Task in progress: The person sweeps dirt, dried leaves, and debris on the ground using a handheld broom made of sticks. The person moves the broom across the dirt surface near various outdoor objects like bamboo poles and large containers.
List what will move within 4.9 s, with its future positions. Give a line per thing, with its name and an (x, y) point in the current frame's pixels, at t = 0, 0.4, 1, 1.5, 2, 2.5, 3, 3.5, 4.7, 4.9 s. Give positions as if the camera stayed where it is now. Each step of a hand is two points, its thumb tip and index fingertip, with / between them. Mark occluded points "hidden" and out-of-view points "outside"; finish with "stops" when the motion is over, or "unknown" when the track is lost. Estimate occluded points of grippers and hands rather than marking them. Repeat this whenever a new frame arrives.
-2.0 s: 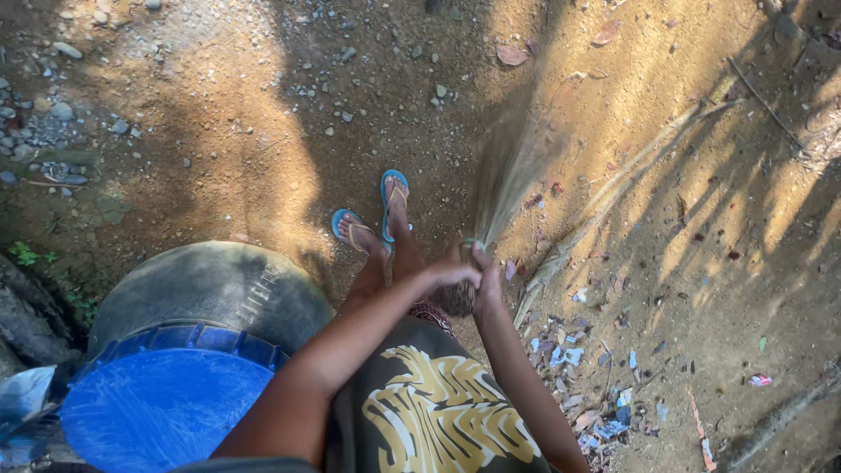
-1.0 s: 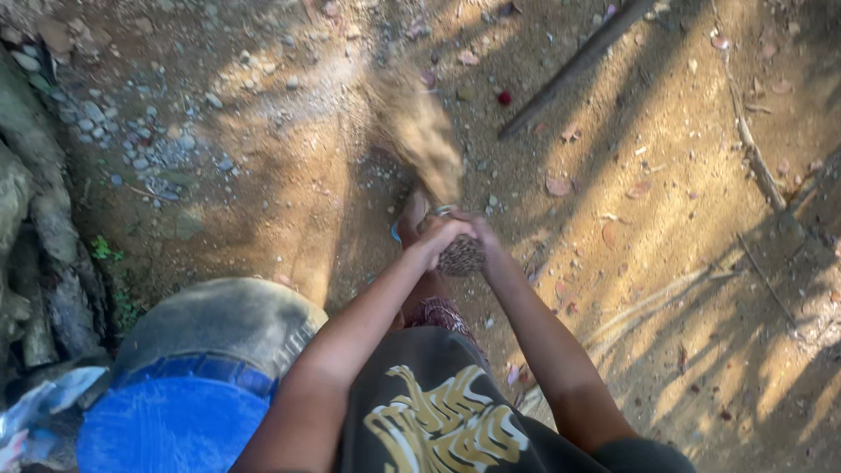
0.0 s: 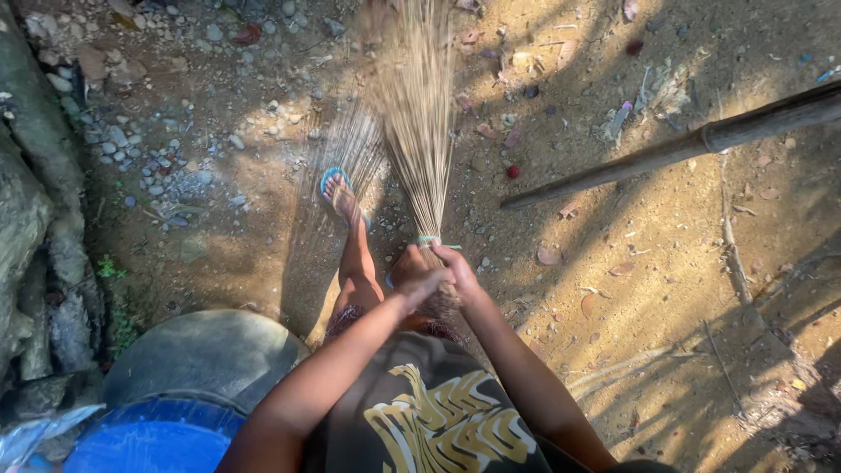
stick broom: (423, 158) (476, 164) (307, 110) (116, 128) (167, 140) (292, 71) (394, 91) (445, 131) (493, 178) (521, 196)
left hand: (460, 276)/(446, 253) (443, 270)/(430, 238) (326, 208)/(317, 183) (209, 203)/(189, 182) (218, 245)/(213, 227) (307, 195)/(301, 175) (380, 222)/(354, 176) (424, 262)/(402, 226) (480, 268)/(459, 232) (497, 271)/(483, 248)
right hand: (443, 241)/(427, 248) (447, 236)/(429, 237) (316, 177)/(307, 185) (189, 179)/(185, 188) (190, 203)/(191, 224) (301, 155)/(284, 167) (378, 174)/(364, 183) (420, 219)/(408, 223) (479, 227)/(466, 230) (502, 232)/(484, 231)

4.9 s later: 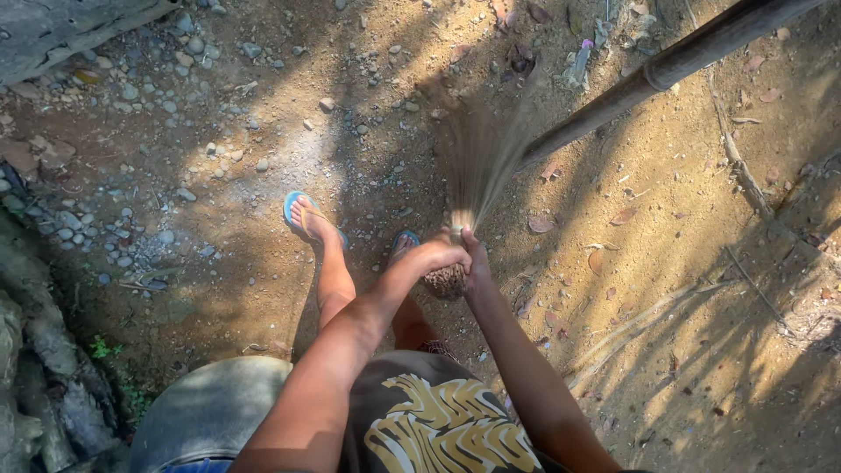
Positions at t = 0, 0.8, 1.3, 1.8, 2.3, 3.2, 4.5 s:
stick broom: (473, 181) (473, 190) (449, 104) (424, 95) outside (480, 60) outside
left hand: (466, 267)/(450, 244) (419, 289)/(415, 256) (394, 185)/(392, 148) (348, 143)/(365, 103) (337, 91)/(351, 46) (456, 148)/(437, 105) (414, 46)/(387, 5)
right hand: (461, 225)/(443, 228) (425, 246)/(408, 242) (411, 140)/(381, 138) (375, 109)/(358, 122) (335, 46)/(336, 54) (444, 124)/(429, 123) (389, 36)/(373, 43)

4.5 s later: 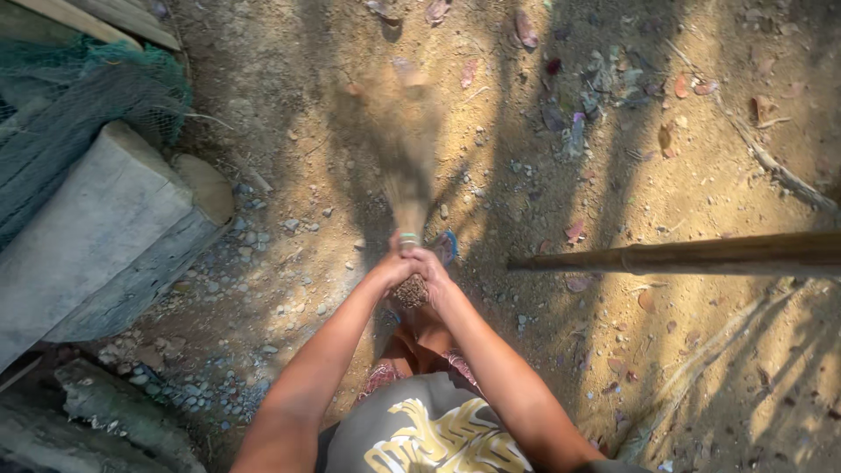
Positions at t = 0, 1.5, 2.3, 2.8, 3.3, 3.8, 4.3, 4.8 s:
stick broom: (407, 184) outside outside outside outside outside outside outside
left hand: (425, 272)/(396, 229) (161, 44)/(146, 9) outside outside outside outside outside outside
right hand: (403, 253)/(392, 256) (369, 52)/(370, 54) outside outside outside outside outside outside

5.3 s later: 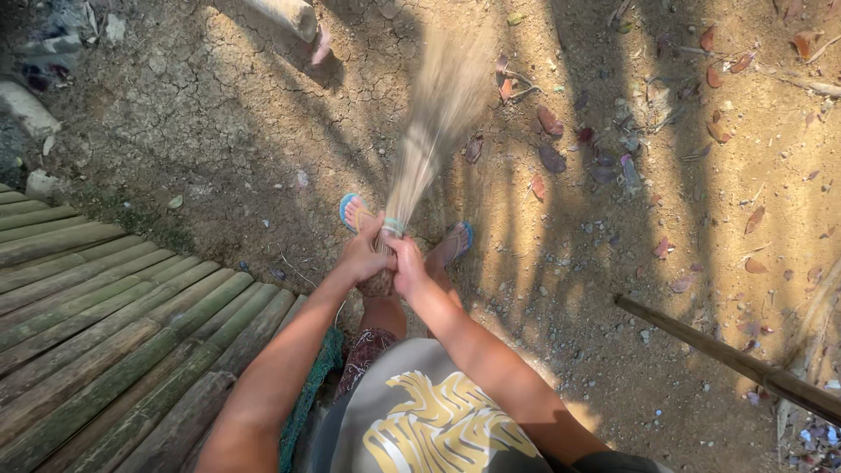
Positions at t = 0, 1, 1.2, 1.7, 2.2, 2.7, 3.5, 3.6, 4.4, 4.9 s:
stick broom: (420, 160) (351, 94) (431, 117) (491, 176) (515, 218) (557, 267) (595, 294) (638, 298) (681, 222) (704, 198)
left hand: (391, 265)/(379, 217) (388, 193)/(357, 156) (398, 196)/(389, 149) (482, 258)/(464, 226) (459, 252)/(450, 241) (480, 257)/(476, 247) (487, 252)/(481, 239) (484, 248)/(478, 235) (530, 186)/(523, 178) (583, 154)/(568, 147)
right hand: (383, 237)/(380, 230) (373, 173)/(367, 175) (398, 172)/(392, 171) (473, 235)/(466, 234) (495, 300)/(493, 298) (526, 338)/(524, 334) (590, 331)/(578, 328) (603, 319)/(594, 316) (615, 254)/(609, 255) (641, 205)/(628, 210)

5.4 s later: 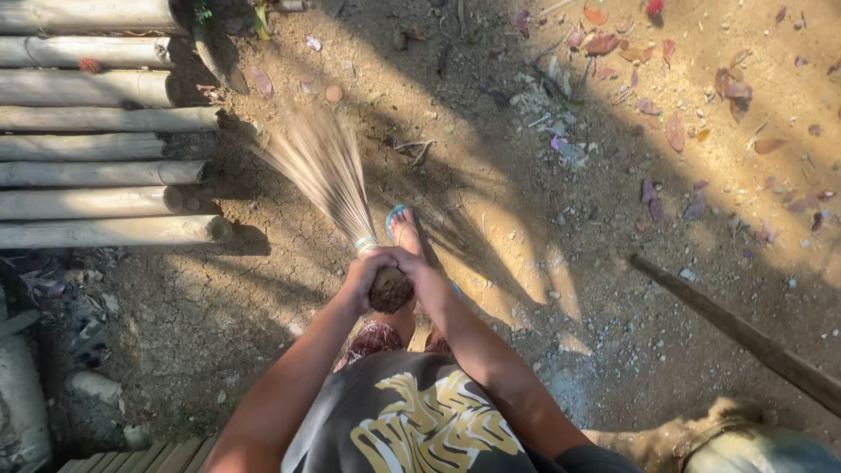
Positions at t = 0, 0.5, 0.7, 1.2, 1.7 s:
stick broom: (342, 204) (337, 182) (303, 182) (271, 89) (237, 51)
left hand: (396, 262)/(398, 257) (366, 256)/(371, 242) (357, 221)/(367, 221) (341, 146)/(347, 148) (286, 126)/(298, 136)
right hand: (390, 247)/(383, 249) (355, 248)/(353, 247) (347, 217)/(345, 220) (332, 143)/(323, 150) (276, 122)/(282, 133)

